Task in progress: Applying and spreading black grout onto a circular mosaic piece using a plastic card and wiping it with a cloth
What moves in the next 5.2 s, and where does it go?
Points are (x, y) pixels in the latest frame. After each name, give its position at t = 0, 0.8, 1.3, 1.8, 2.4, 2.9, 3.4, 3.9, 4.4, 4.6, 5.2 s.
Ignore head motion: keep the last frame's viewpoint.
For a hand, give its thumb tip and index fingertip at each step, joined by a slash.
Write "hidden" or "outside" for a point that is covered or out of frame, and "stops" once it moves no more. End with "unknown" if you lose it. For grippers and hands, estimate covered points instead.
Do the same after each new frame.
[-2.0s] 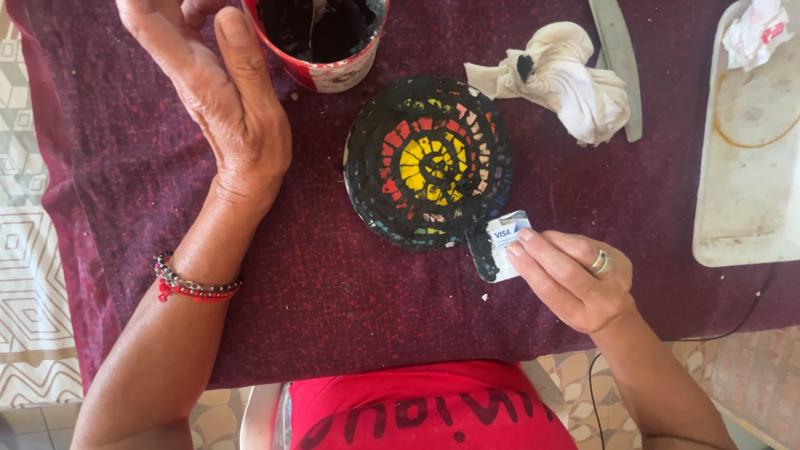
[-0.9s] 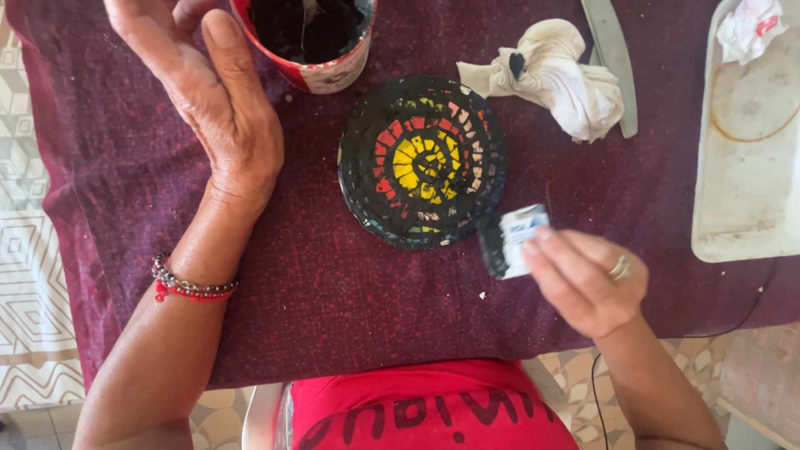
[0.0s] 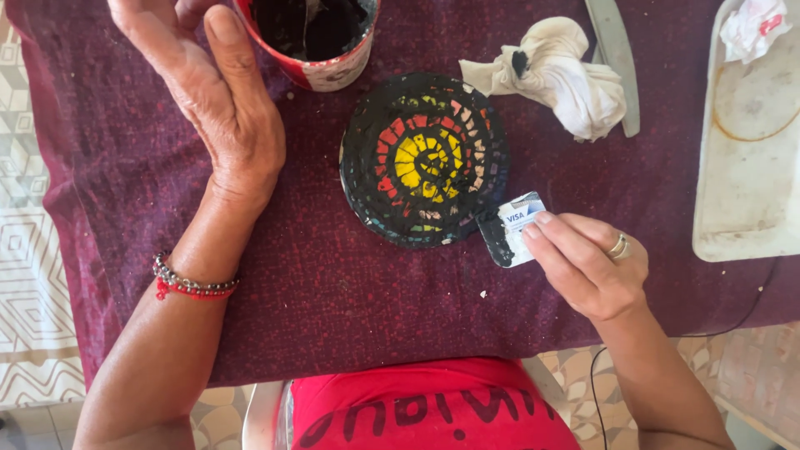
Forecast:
grout-smeared plastic Visa card: (514, 230) (494, 248) (482, 236) (501, 225) (506, 243) (481, 235) (475, 244) (450, 234) (464, 237) stops
left hand: (209, 13)/outside (216, 23)/outside (214, 18)/outside (210, 15)/outside (218, 24)/outside (227, 25)/(113, 4) (237, 34)/(126, 23) (234, 32)/(121, 9) (238, 31)/(127, 6) (217, 17)/outside (220, 20)/outside
right hand: (534, 227)/(526, 230) (510, 249)/(510, 248) (500, 234)/(495, 237) (521, 218)/(513, 225) (526, 237)/(520, 244) (500, 228)/(493, 234) (497, 244)/(488, 243) (474, 233)/(461, 231) (481, 233)/(471, 236) stops

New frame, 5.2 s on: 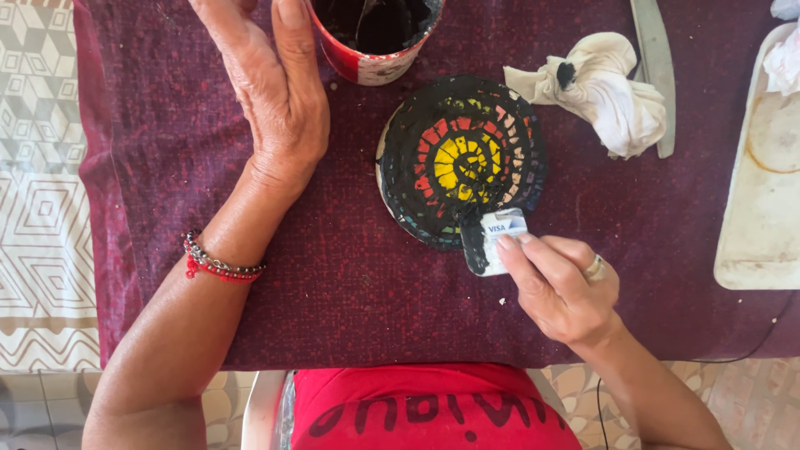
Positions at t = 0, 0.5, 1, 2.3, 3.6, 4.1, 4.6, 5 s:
grout-smeared plastic Visa card: (495, 241) (489, 242) (470, 248) (529, 228) (495, 223) (480, 232) (480, 228) (509, 218)
red cup of black grout: (375, 26) (375, 26) (375, 26) (375, 26) (375, 26) (375, 26) (375, 26) (378, 3)
left hand: (282, 5)/outside (292, 16)/outside (280, 1)/outside (289, 21)/outside (279, 4)/outside (284, 3)/outside (310, 21)/outside (415, 80)/outside
right hand: (510, 242)/(501, 240) (501, 235)/(494, 242) (486, 248)/(474, 246) (549, 219)/(548, 227) (513, 219)/(510, 223) (498, 230)/(488, 231) (498, 228)/(490, 227) (534, 247)/(530, 213)

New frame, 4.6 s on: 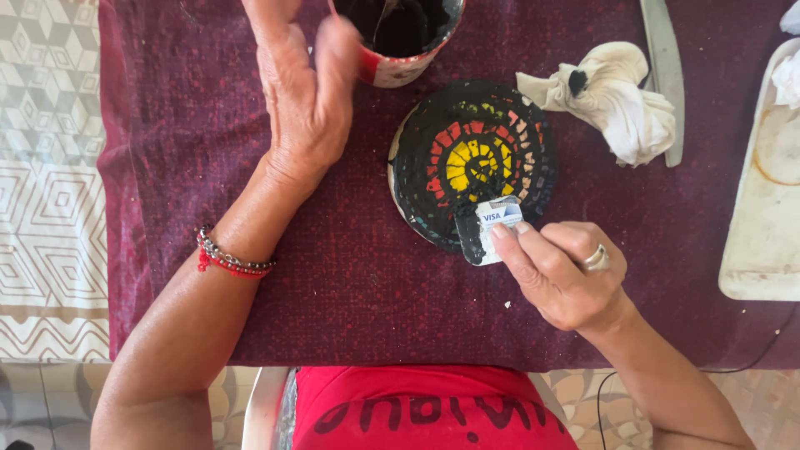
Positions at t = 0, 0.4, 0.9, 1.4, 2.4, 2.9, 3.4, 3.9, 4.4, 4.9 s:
grout-smeared plastic Visa card: (490, 230) (521, 220) (469, 43) (484, 55) (560, 155) (551, 167) (573, 92) (569, 99) (567, 105) (557, 95)
red cup of black grout: (396, 29) (399, 6) (406, 15) (410, 17) outside outside outside outside stops
left hand: (333, 23)/outside (430, 83)/outside (443, 105)/outside (443, 102)/outside (419, 59)/outside (417, 60)/outside (422, 52)/outside (420, 54)/outside stops
right hand: (507, 230)/(500, 229) (545, 249)/(541, 215) (479, 41)/(491, 57) (493, 52)/(513, 67) (574, 151)/(594, 122) (563, 163)/(576, 139) (597, 78)/(603, 54) (593, 86)/(601, 65) (583, 95)/(596, 78) (570, 85)/(585, 67)

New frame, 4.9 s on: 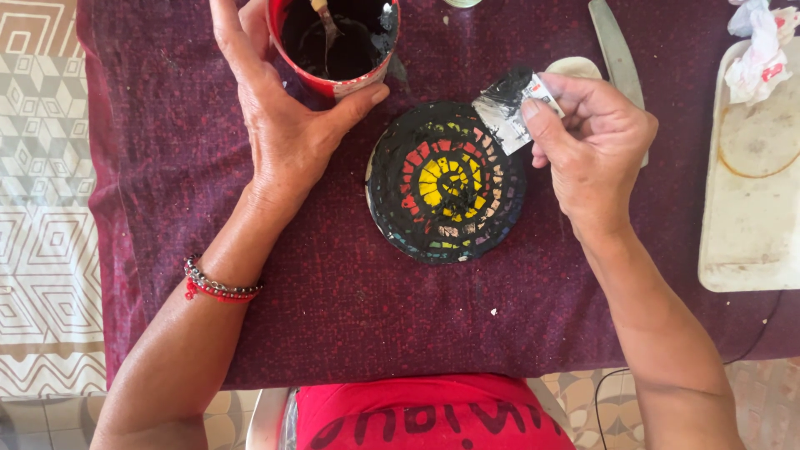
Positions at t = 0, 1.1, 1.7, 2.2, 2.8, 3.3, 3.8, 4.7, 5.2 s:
grout-smeared plastic Visa card: (516, 110) (540, 85) (524, 89) (525, 94) (526, 90) (534, 86) (528, 93) stops
right hand: (526, 101)/(539, 83) (551, 73)/(547, 73) (521, 77)/(527, 69) (522, 91)/(524, 76) (522, 85)/(529, 70) (534, 79)/(541, 67) (526, 89)/(531, 75) (521, 90)/(530, 74) (524, 95)/(530, 80)

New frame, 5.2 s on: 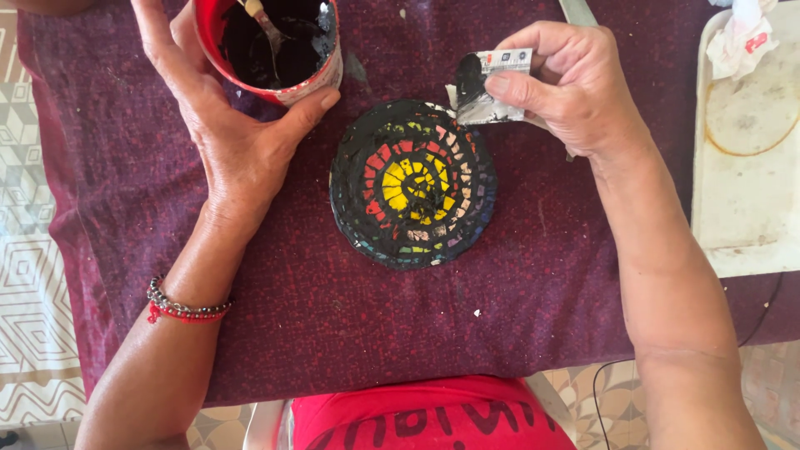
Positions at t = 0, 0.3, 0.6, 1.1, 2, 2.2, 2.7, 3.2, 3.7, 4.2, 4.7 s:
grout-smeared plastic Visa card: (492, 86) (493, 88) (492, 85) (495, 85) (494, 94) (497, 104) (504, 114) (509, 116) (509, 111) stops
right hand: (488, 84)/(494, 67) (488, 84)/(494, 70) (488, 82)/(495, 65) (490, 81)/(496, 67) (490, 91)/(494, 78) (494, 102)/(499, 89) (495, 114)/(503, 99) (504, 115)/(510, 100) (506, 107)/(514, 99) (506, 101)/(511, 99) (503, 108)/(505, 101)

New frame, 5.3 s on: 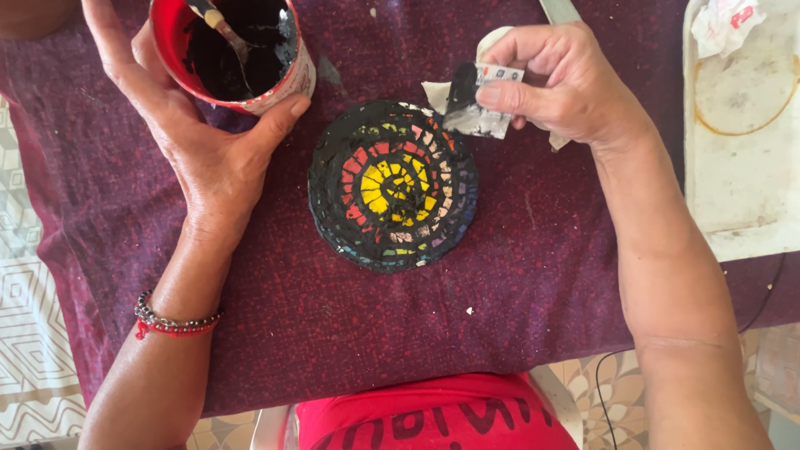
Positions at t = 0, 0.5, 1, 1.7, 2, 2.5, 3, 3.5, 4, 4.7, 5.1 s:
grout-smeared plastic Visa card: (481, 100) (482, 99) (483, 104) (503, 103) (498, 116) (500, 124) (494, 129) (492, 150) (491, 153) (496, 177) (490, 179)
right hand: (479, 95)/(487, 91) (478, 93)/(489, 89) (480, 101)/(487, 95) (503, 88)/(508, 92) (500, 107)/(502, 104) (499, 120)/(500, 110) (493, 123)/(500, 115) (490, 147)/(494, 138) (488, 152)/(492, 142) (490, 175)/(498, 161) (486, 177)/(489, 162)

